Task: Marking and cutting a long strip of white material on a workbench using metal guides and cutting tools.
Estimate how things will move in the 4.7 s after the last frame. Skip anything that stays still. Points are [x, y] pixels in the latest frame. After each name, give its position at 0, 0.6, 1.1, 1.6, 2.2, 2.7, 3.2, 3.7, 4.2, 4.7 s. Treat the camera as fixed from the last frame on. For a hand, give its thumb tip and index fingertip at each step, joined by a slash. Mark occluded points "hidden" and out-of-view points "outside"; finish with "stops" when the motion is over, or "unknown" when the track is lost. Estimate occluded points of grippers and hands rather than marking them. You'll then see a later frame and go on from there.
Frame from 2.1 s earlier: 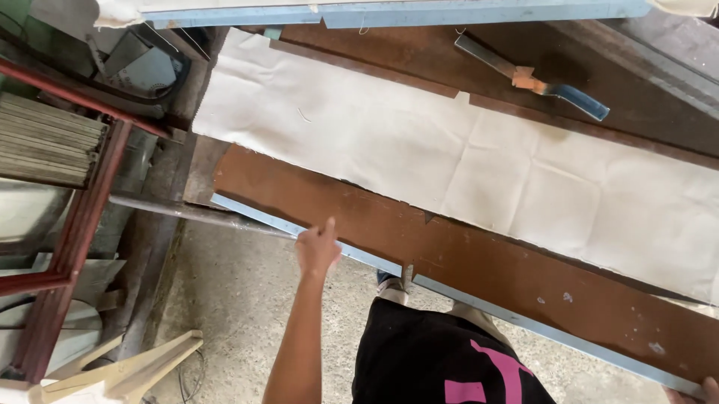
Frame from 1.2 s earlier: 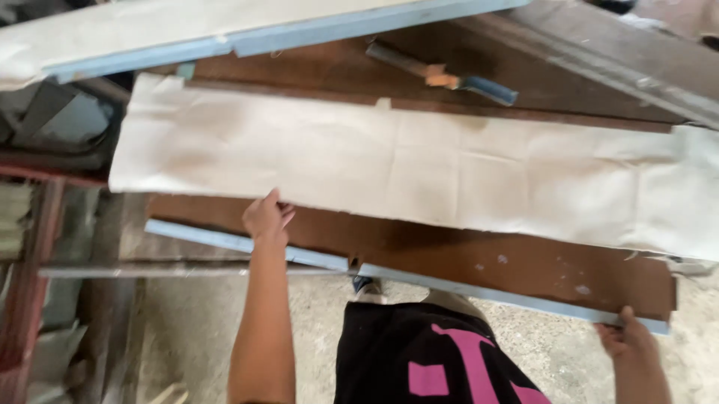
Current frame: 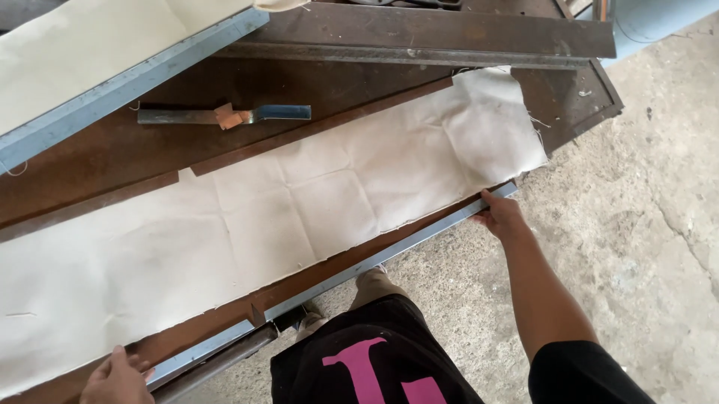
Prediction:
long white canvas strip: [225, 236] [227, 230] [223, 237] [237, 232] [237, 232] [245, 231] [239, 225] [239, 235] [263, 220] [265, 230]
brown metal sheet with blue folded edge: [256, 304] [253, 304] [253, 303] [266, 296] [275, 291] [276, 286] [307, 259] [255, 304] [278, 294] [278, 298]
left hand: [114, 357]/[121, 363] [241, 316]/[198, 300] [252, 326]/[202, 301] [246, 324]/[211, 328] [235, 330]/[206, 327] [231, 323]/[203, 315] [202, 323]/[167, 310] [156, 356]/[124, 342] [134, 362]/[103, 351] [109, 373]/[83, 368]
right hand: [486, 192]/[482, 197] [486, 179]/[479, 194] [480, 180]/[480, 187] [493, 165]/[493, 167] [497, 195]/[486, 180] [497, 176]/[487, 176] [489, 187]/[482, 189] [381, 277]/[394, 288] [194, 344]/[182, 322] [197, 335]/[195, 323]

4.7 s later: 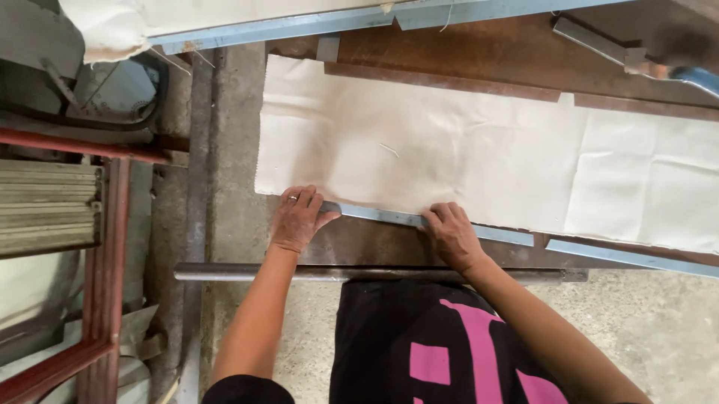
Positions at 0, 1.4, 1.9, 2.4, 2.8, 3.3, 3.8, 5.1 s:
long white canvas strip: [573, 174] [572, 177] [572, 162] [571, 166] [565, 167] [570, 167] [574, 174] [592, 181]
brown metal sheet with blue folded edge: [541, 241] [541, 247] [555, 237] [533, 235] [532, 234] [528, 233] [529, 237] [548, 245]
left hand: [342, 213]/[320, 197] [335, 210]/[328, 195] [452, 224]/[439, 210] [452, 231]/[447, 213] [473, 232]/[466, 214] [474, 230]/[465, 216] [455, 233]/[435, 212] [648, 263]/[650, 249]
right hand: [420, 225]/[424, 214] [446, 241]/[455, 225] [483, 229]/[491, 213] [561, 251]/[575, 233] [566, 244]/[578, 235] [566, 241]/[576, 232] [595, 253]/[608, 241] [658, 270]/[668, 255]

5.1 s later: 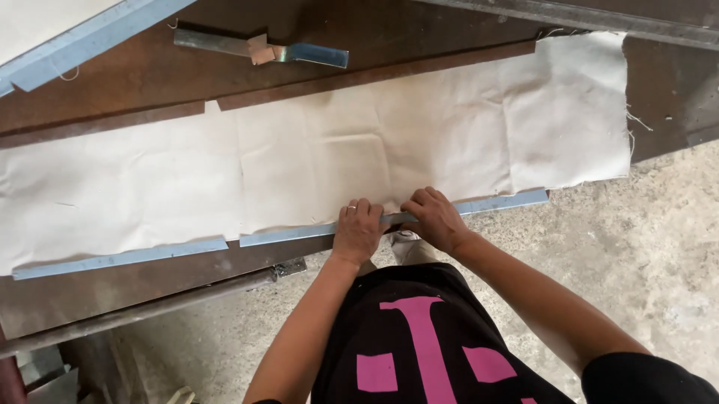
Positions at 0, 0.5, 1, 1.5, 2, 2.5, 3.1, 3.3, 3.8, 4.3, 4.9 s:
long white canvas strip: [242, 171] [240, 172] [233, 161] [204, 173] [211, 175] [204, 179] [208, 183] stops
brown metal sheet with blue folded edge: [243, 240] [242, 243] [232, 232] [185, 244] [199, 247] [205, 248] [210, 252] stops
small notched metal piece: [261, 49] [261, 49] [261, 49] [250, 33] [246, 41] [345, 179] [363, 214] stops
left hand: [388, 223]/[378, 210] [390, 225]/[381, 211] [329, 167]/[316, 160] [259, 48]/[242, 66] [247, 46]/[242, 71] [332, 190]/[331, 187] [351, 235]/[339, 224] [355, 234]/[342, 222] stops
right hand: [402, 228]/[405, 209] [404, 221]/[407, 215] [396, 207]/[408, 193] [387, 214]/[403, 204] [380, 223]/[400, 215] [370, 202]/[368, 162] [370, 208]/[369, 204] [372, 208]/[370, 203] [372, 209]/[366, 205] [370, 209]/[366, 204] [370, 213]/[368, 210]

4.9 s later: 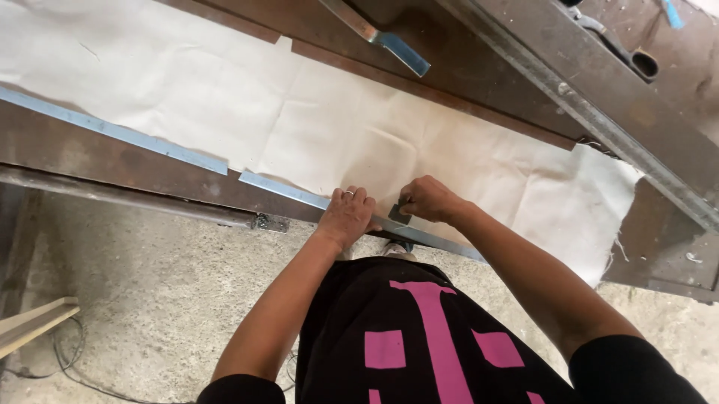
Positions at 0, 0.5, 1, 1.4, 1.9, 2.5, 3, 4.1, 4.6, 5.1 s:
long white canvas strip: [276, 112] [275, 108] [277, 109] [278, 109] [279, 111] [290, 109] [310, 110] [304, 106] [287, 106] [304, 105]
brown metal sheet with blue folded edge: [243, 176] [243, 173] [245, 174] [245, 173] [246, 174] [258, 174] [264, 172] [258, 168] [246, 171] [255, 168]
small notched metal piece: [401, 212] [405, 212] [403, 209] [400, 203] [399, 207] [427, 206] [515, 238] [497, 208] [425, 203] [512, 179]
left hand: [377, 227]/[365, 206] [380, 228]/[364, 206] [382, 229]/[365, 206] [382, 226]/[366, 207] [386, 226]/[368, 208] [396, 233]/[389, 202] [433, 246]/[429, 220] [413, 240]/[407, 186] [410, 238]/[400, 184] [447, 258]/[456, 212]
right hand: [402, 212]/[400, 209] [410, 216]/[413, 210] [407, 216]/[410, 209] [406, 209]/[410, 204] [404, 212]/[408, 209] [433, 211]/[434, 208] [502, 245]/[497, 235] [477, 219]/[473, 214] [416, 216]/[417, 209] [548, 274]/[538, 291]

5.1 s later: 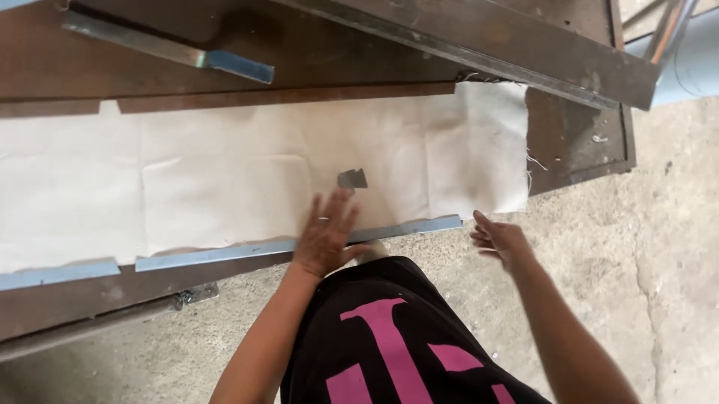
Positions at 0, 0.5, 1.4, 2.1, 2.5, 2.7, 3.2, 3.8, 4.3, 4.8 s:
long white canvas strip: [144, 184] [149, 183] [150, 179] [161, 171] [159, 191] [162, 180] [134, 178] [156, 177] [156, 174] [131, 184]
brown metal sheet with blue folded edge: [137, 265] [137, 265] [141, 260] [155, 250] [155, 268] [159, 258] [154, 251] [154, 254] [152, 252] [147, 259]
brown metal strip with notched fold: [124, 105] [124, 105] [124, 105] [124, 105] [135, 116] [133, 108] [89, 107] [126, 105] stops
left hand: [374, 250]/[361, 205] [414, 237]/[418, 200] [412, 222]/[419, 212] [429, 227]/[421, 200] [361, 118]/[334, 80] [369, 108]/[340, 86] [383, 100]/[345, 90] [377, 126]/[370, 95] [420, 219]/[425, 200] [182, 271]/[132, 243]
right hand: [476, 214]/[478, 229] [477, 206]/[484, 216] [471, 199]/[478, 202] [477, 195]/[485, 199] [474, 199]/[482, 206] [473, 200]/[480, 206] [471, 199]/[478, 204] [467, 197]/[474, 205] [480, 203]/[484, 206] [388, 208]/[399, 202]

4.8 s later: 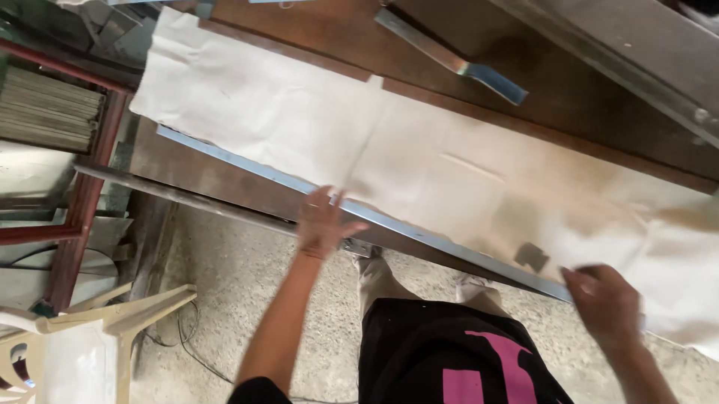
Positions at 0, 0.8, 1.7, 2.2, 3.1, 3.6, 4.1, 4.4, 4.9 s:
long white canvas strip: [368, 146] [384, 151] [405, 159] [357, 124] [339, 115] [344, 120] [321, 107] [331, 109] [376, 134]
brown metal sheet with blue folded edge: [346, 205] [347, 211] [366, 222] [366, 222] [366, 222] [366, 222] [366, 222] [366, 222] [372, 211]
brown metal strip with notched fold: [386, 84] [386, 84] [386, 84] [406, 87] [393, 80] [390, 80] [377, 77] [385, 75] [402, 74]
left hand: [365, 229]/[340, 188] [288, 194]/[272, 171] [171, 130]/[168, 143] [148, 134]/[155, 146] [142, 133]/[150, 140] [167, 142]/[164, 149] [149, 137]/[151, 146] [153, 140]/[154, 145] [156, 138]/[157, 145]
right hand: [567, 277]/[579, 278] [388, 231]/[400, 219] [279, 96]/[287, 71] [265, 58]/[294, 49] [258, 48]/[283, 53] [258, 48]/[279, 55] [246, 51]/[272, 56] [254, 51]/[278, 49] [288, 186]/[307, 170]

